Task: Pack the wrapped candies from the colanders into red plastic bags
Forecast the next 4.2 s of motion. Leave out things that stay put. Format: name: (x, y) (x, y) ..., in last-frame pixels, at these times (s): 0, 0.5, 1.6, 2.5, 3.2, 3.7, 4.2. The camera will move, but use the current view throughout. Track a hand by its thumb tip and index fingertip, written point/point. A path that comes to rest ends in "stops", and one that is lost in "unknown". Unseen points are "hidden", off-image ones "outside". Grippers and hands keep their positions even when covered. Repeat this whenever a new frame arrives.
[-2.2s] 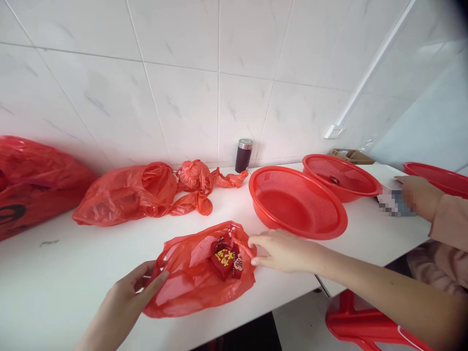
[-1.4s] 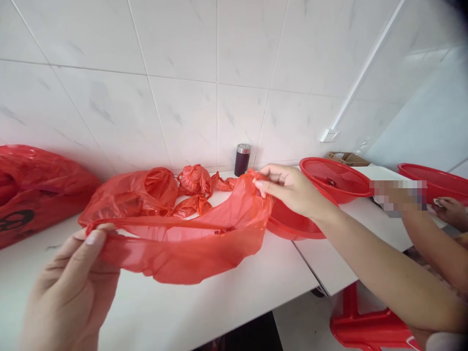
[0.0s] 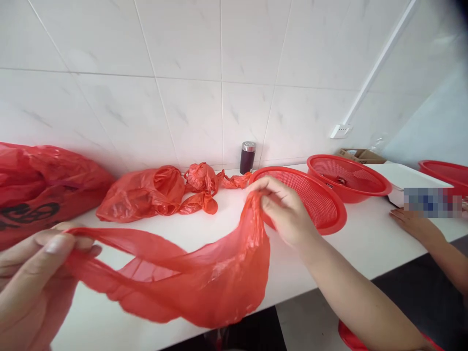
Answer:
red plastic bag with candies: (197, 278) (199, 242) (197, 250) (217, 249) (218, 262) (216, 264) (210, 263)
right hand: (257, 191)/(254, 193) (213, 179)/(211, 175) (205, 215)/(197, 205) (228, 201)/(223, 206) (233, 228)/(232, 226) (228, 240)/(226, 243) (223, 228)/(222, 229)

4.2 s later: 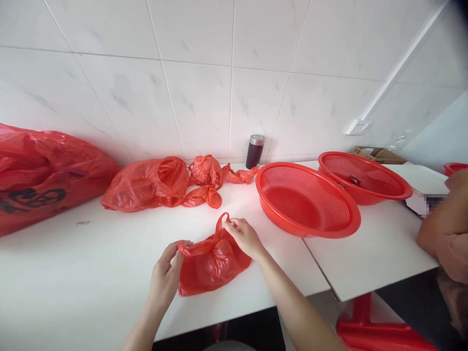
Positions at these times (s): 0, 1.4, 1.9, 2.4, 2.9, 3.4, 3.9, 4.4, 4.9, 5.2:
red plastic bag with candies: (214, 263) (228, 250) (150, 260) outside stops
red plastic bag: (203, 197) (203, 197) (203, 197) (200, 196) (212, 222) (198, 242) (194, 247) (196, 247) (202, 258) (193, 292)
left hand: (184, 246)/(190, 246) (218, 266)/(225, 242) unknown
right hand: (227, 224)/(226, 225) (239, 210)/(236, 209) (239, 211)/(236, 210) (207, 222)/(203, 209) (241, 204)/(244, 204) (204, 245)/(210, 226) (235, 220)/(235, 221) (209, 225)/(217, 229) (210, 244)/(211, 239) (225, 261)/(221, 256)

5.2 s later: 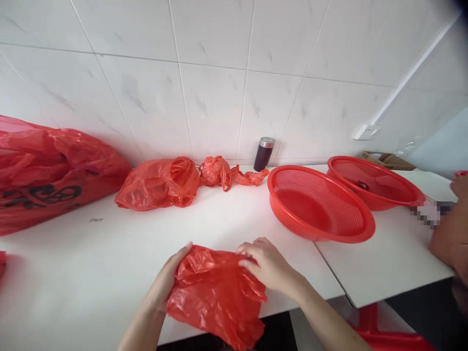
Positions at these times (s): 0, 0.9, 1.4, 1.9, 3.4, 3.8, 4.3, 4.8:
red plastic bag: (216, 292) (225, 266) (233, 250) (265, 237) (259, 294) (254, 289) (247, 278) (247, 262)
red plastic colander: (320, 204) (320, 204) (320, 204) (320, 204) (302, 215) (304, 201) stops
red plastic colander: (374, 182) (374, 182) (374, 182) (373, 178) (354, 182) stops
handful of wrapped candies: (362, 184) (362, 184) (362, 184) (362, 184) (298, 242) (294, 228) (282, 230) (291, 198)
left hand: (196, 246)/(200, 259) (197, 234)/(206, 217) (192, 237)/(196, 228) (244, 220)/(245, 227) (215, 263)/(223, 258) (220, 257)/(225, 251) (216, 246)/(215, 233) (218, 243)/(204, 219)
right hand: (241, 262)/(237, 257) (252, 279)/(246, 267) (295, 256)/(283, 246) (365, 196)/(368, 192) (340, 266)/(322, 257) (310, 244)/(303, 224) (290, 242)/(285, 227) (290, 203)/(289, 201)

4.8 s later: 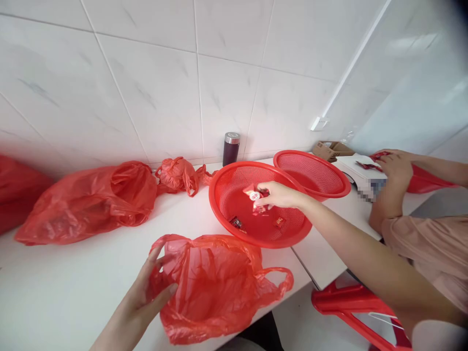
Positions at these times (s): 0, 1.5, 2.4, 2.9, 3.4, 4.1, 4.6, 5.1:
red plastic bag: (212, 288) (200, 290) (188, 305) (165, 295) (165, 278) (161, 282) (156, 282) (142, 299)
handful of wrapped candies: (257, 199) (200, 279) (197, 287) hidden hidden hidden hidden hidden
left hand: (174, 274)/(159, 242) (155, 301)/(154, 264) unknown
right hand: (256, 206)/(255, 202) (248, 227)/(244, 224) (277, 236)/(271, 245) (280, 172)/(263, 171) (152, 219)/(118, 216) (166, 226)/(174, 229) (164, 221)/(149, 223) (167, 251)/(172, 257)

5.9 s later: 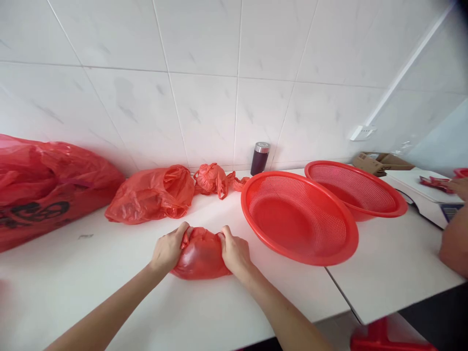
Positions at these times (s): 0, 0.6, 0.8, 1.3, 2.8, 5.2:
left hand: (187, 232)/(185, 238) (186, 233)/(187, 232) (171, 238)/(172, 243) (189, 235)/(193, 227) (228, 245)/(227, 247) (225, 216)/(226, 220)
right hand: (222, 236)/(222, 239) (230, 237)/(229, 236) (233, 233)/(231, 234) (234, 231)/(232, 233) (359, 212)/(366, 207) (237, 196)/(235, 189)

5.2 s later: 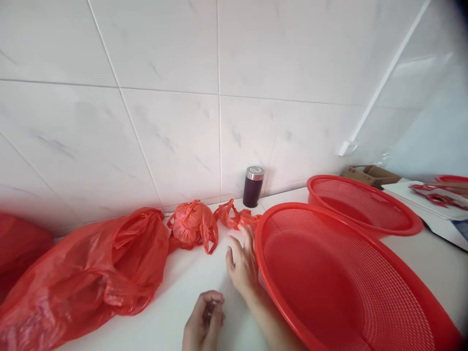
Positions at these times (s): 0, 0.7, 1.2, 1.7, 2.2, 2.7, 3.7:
red plastic bag: (238, 217) (246, 219) (198, 274) outside outside hidden outside
left hand: (220, 301)/(221, 302) (222, 306)/(222, 302) (196, 304)/(208, 293) outside/(225, 322) outside unknown
right hand: (234, 250)/(229, 238) (233, 241)/(234, 227) outside/(195, 317) outside outside outside outside

